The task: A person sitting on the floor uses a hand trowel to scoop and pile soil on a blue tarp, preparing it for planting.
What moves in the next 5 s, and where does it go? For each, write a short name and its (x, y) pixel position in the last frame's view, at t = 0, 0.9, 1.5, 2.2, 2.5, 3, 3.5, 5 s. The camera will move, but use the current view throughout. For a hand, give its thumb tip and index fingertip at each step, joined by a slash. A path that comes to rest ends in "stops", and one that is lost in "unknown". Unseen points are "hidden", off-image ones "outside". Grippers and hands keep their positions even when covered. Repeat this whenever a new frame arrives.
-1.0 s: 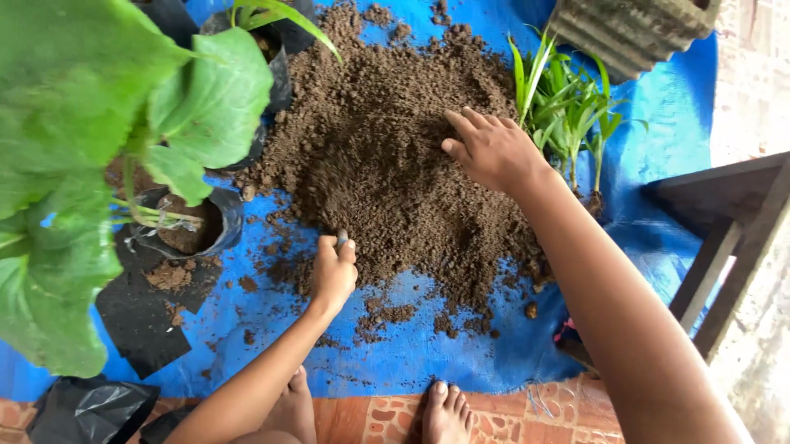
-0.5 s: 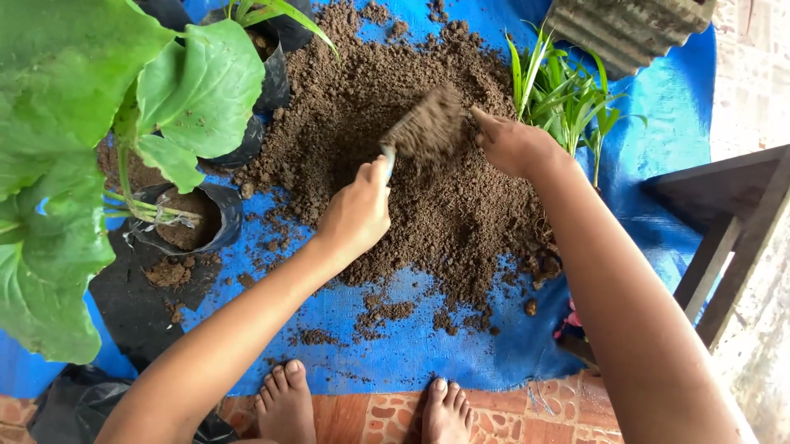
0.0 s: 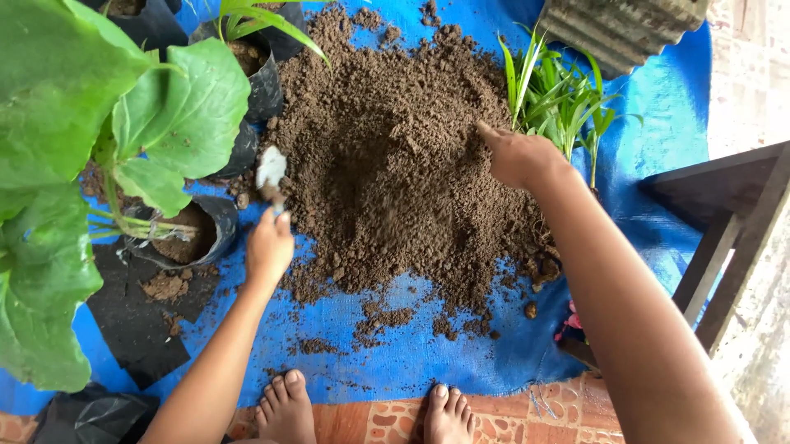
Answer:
metal hand trowel with light blue handle: (272, 180) (342, 147) (323, 301) (379, 194) (403, 131) (305, 212) hidden (386, 271)
left hand: (283, 214)/(280, 211) (323, 202)/(320, 181) (308, 322)/(313, 315) (355, 216)/(354, 220) (370, 168)/(375, 139) (287, 265)/(284, 243) (381, 243)/(372, 248) (388, 276)/(383, 275)
right hand: (510, 160)/(487, 130) (509, 157)/(487, 126) (515, 155)/(487, 121) (509, 147)/(470, 104) (506, 144)/(469, 113) (503, 145)/(469, 112) (507, 142)/(464, 115) (503, 144)/(464, 127)

